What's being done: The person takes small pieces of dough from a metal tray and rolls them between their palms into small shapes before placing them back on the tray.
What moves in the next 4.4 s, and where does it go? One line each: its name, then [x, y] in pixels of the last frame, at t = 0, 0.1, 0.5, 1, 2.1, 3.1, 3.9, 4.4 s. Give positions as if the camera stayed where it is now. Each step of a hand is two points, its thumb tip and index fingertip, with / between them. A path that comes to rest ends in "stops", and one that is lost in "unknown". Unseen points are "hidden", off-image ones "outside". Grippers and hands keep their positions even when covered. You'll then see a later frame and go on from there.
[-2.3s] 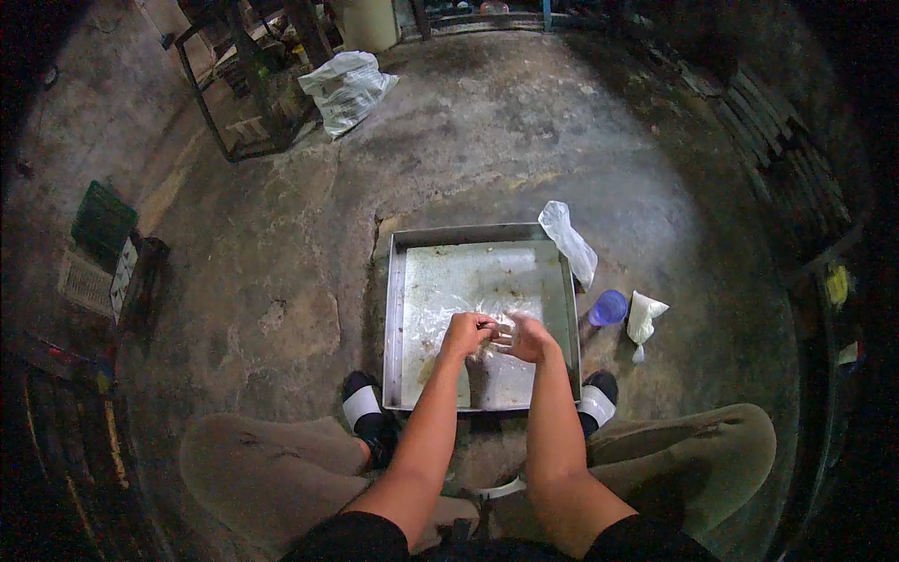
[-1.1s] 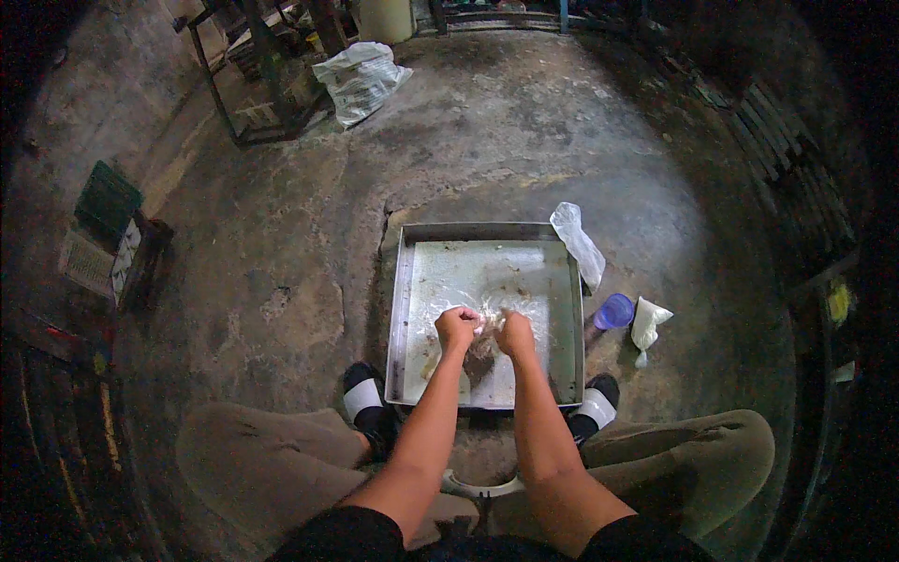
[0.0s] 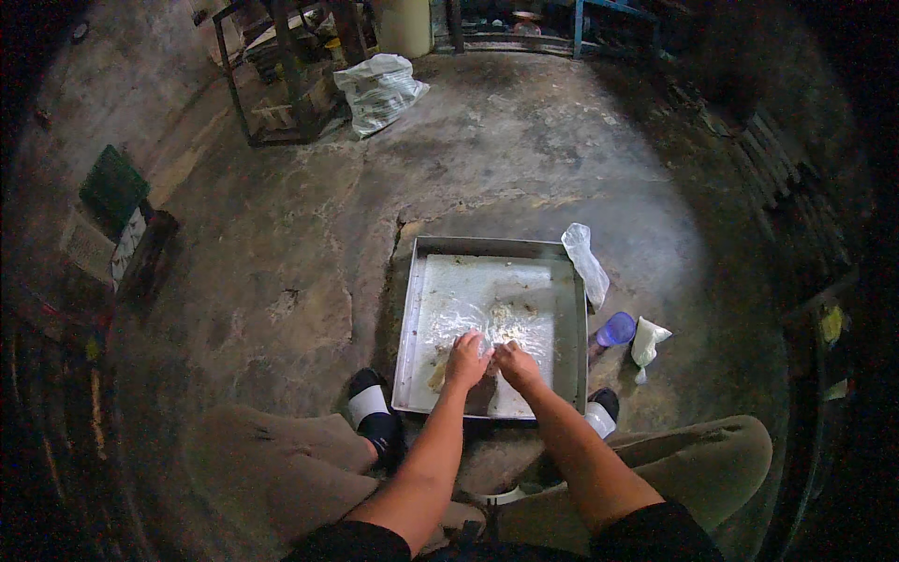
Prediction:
small crumbly piece of white dough: hidden hidden [512, 307] [515, 337] [490, 332] [477, 350] [472, 337] [476, 341]
left hand: [483, 350]/[480, 334] [478, 367]/[477, 346] [488, 344]/[488, 342] [496, 345]/[504, 332] [491, 325]/[486, 325] [478, 368]/[472, 356] [473, 338]/[472, 334] [476, 348]/[477, 340]
right hand: [500, 357]/[498, 352] [500, 340]/[498, 336] [507, 313]/[508, 306] [513, 339]/[520, 325] [504, 332]/[498, 327] [523, 314]/[526, 302] [498, 347]/[496, 330] [492, 356]/[490, 337]

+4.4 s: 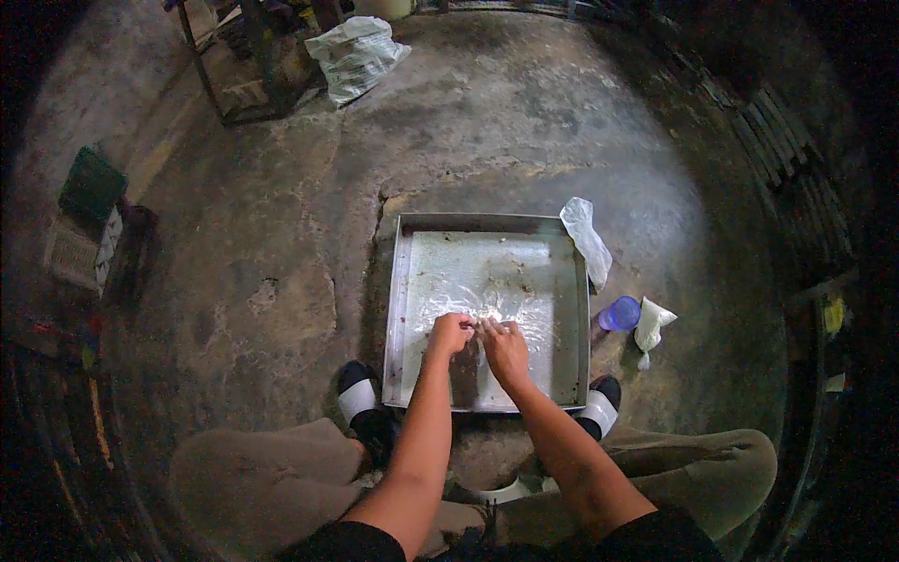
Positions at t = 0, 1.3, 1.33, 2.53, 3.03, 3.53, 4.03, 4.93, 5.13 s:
left hand: [472, 332]/[473, 323] [458, 323]/[458, 313] [461, 326]/[462, 312] [485, 313]/[488, 316] [484, 321]/[478, 310] [483, 308]/[472, 306] [488, 310]/[479, 307] [480, 297]/[489, 304] [479, 297]/[489, 311]
right hand: [490, 342]/[486, 321] [485, 333]/[491, 328] [490, 328]/[493, 324] [493, 322]/[494, 313] [497, 327]/[496, 322] [493, 319]/[497, 324] [502, 314]/[505, 305] [618, 306]/[660, 304] [602, 317]/[641, 312]

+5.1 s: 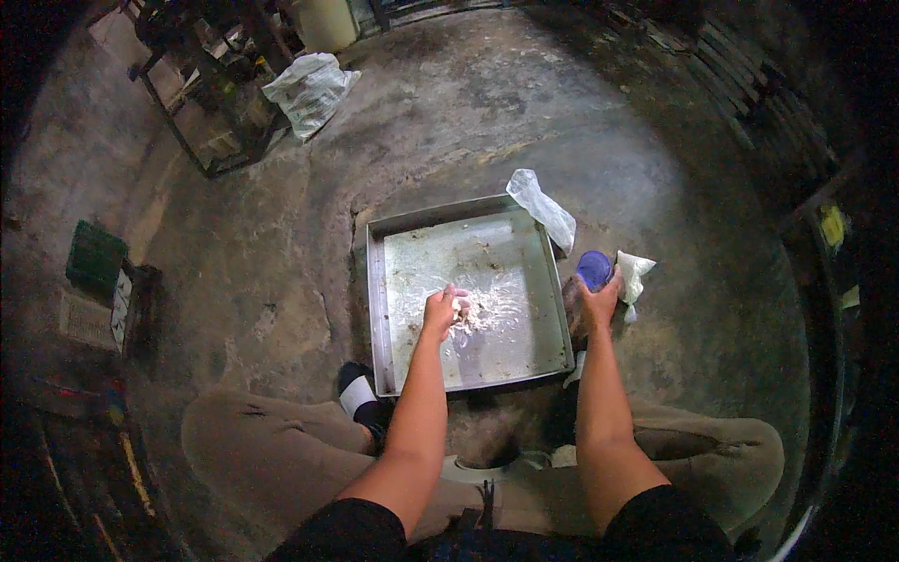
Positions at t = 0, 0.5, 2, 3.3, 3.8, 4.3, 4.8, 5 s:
purple plastic cup: [594, 270] [593, 253] [484, 295] [593, 251] [589, 272] stops
small crumbly piece of white dough: [458, 305] [451, 303] [448, 299] [428, 310] [440, 308] stops
left hand: [452, 281]/[466, 293] [450, 289]/[455, 300] [452, 297]/[443, 295] [434, 306]/[423, 304] [479, 315]/[470, 317] [464, 322]/[455, 321] [454, 310]/[453, 306] [465, 310]/[464, 301]
right hand: [579, 277]/[619, 264] [579, 268]/[602, 246] [498, 309]/[497, 275] [582, 256]/[613, 244] [586, 281]/[621, 273] [489, 309]/[492, 304] [466, 314]/[467, 301] [485, 304]/[486, 291]

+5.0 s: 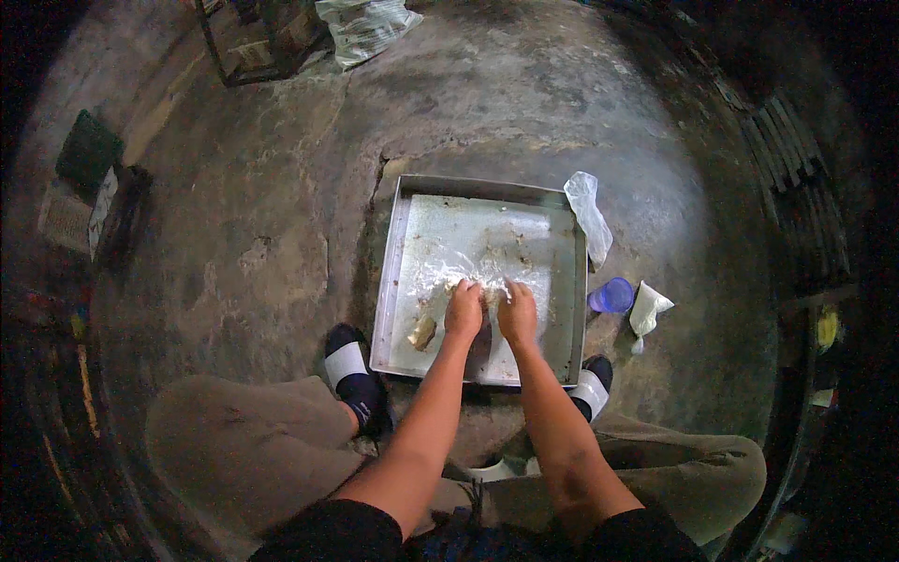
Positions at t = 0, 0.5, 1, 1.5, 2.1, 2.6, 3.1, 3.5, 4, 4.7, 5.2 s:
small crumbly piece of white dough: [452, 285] [471, 291] [483, 293] [477, 293] [467, 289] [453, 282] [474, 288] [447, 283] [486, 291] [502, 290] [528, 281]
left hand: [475, 297]/[476, 286] [471, 295]/[473, 286] [477, 297]/[479, 292] [471, 296]/[470, 282] [465, 290]/[468, 281] [452, 293]/[450, 280] [461, 291]/[459, 289] [451, 285]/[447, 280] [490, 278]/[484, 288] [490, 288]/[485, 282] [483, 287]/[481, 275]
right hand: [499, 296]/[502, 283] [483, 300]/[485, 292] [501, 303]/[503, 292] [485, 298]/[486, 295] [481, 309]/[481, 302] [483, 284]/[482, 278] [509, 291]/[504, 274] [471, 298]/[473, 286] [490, 294]/[490, 279] [505, 278]/[497, 283] [529, 269]/[521, 286]

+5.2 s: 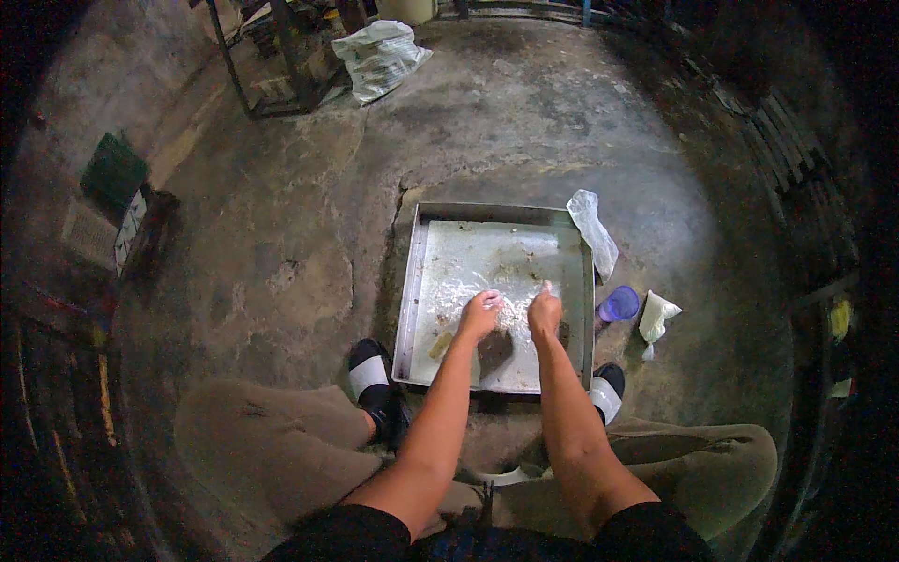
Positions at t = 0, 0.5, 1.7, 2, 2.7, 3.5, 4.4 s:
oblong lump of dough: [440, 344] [430, 337] [479, 300] [486, 308] [517, 311] [478, 310] [452, 306]
small crumbly piece of white dough: [541, 298] [500, 311] [482, 289] hidden hidden hidden hidden
left hand: [499, 305]/[497, 294] [442, 350]/[426, 333] [480, 284]/[480, 303] [476, 286]/[473, 307] [521, 298]/[503, 286] [480, 312]/[485, 298] [462, 305]/[462, 297]
right hand: [541, 287]/[535, 303] [502, 312]/[506, 301] [502, 288]/[498, 301] [496, 287]/[502, 298] [534, 290]/[527, 310] [495, 340]/[489, 318] [481, 341]/[476, 322]

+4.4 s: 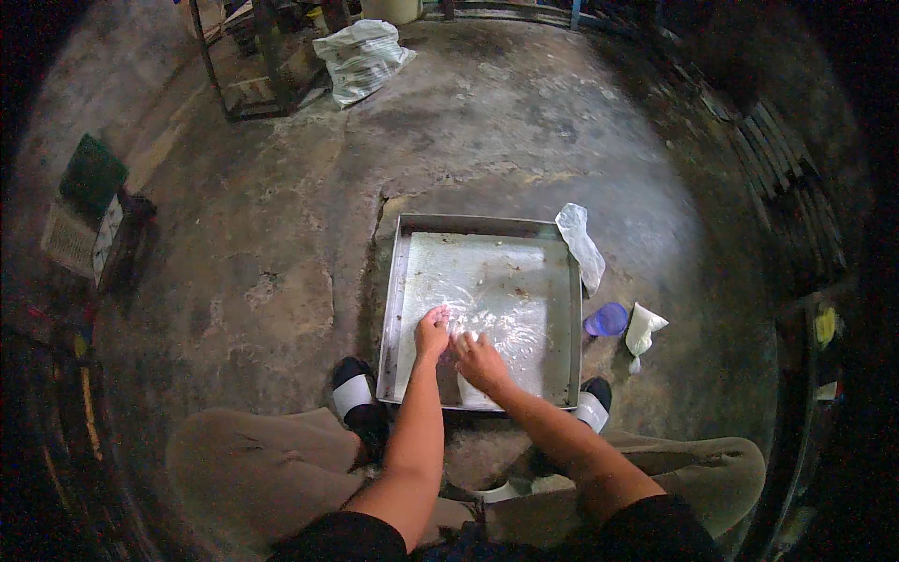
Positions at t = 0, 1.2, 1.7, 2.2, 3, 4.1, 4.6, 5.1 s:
purple plastic cup: [607, 320] [607, 320] [607, 320] [607, 320] [619, 321] [530, 318] [524, 322] [523, 323]
oblong lump of dough: [442, 320] [505, 322] [517, 326] [528, 330] [451, 331] [434, 318] [441, 312] [447, 311]
left hand: [452, 315]/[453, 307] [507, 305]/[506, 305] [485, 281]/[484, 288] [485, 290]/[483, 290] [432, 291]/[450, 307] [408, 288]/[424, 297] [426, 286]/[436, 289] [436, 288]/[441, 289]
right hand: [472, 353]/[467, 334] [506, 322]/[500, 317] [511, 307]/[503, 300] [555, 305]/[534, 315] [604, 312]/[649, 324] [522, 332]/[543, 302] [520, 338]/[536, 305] [519, 341]/[535, 306]

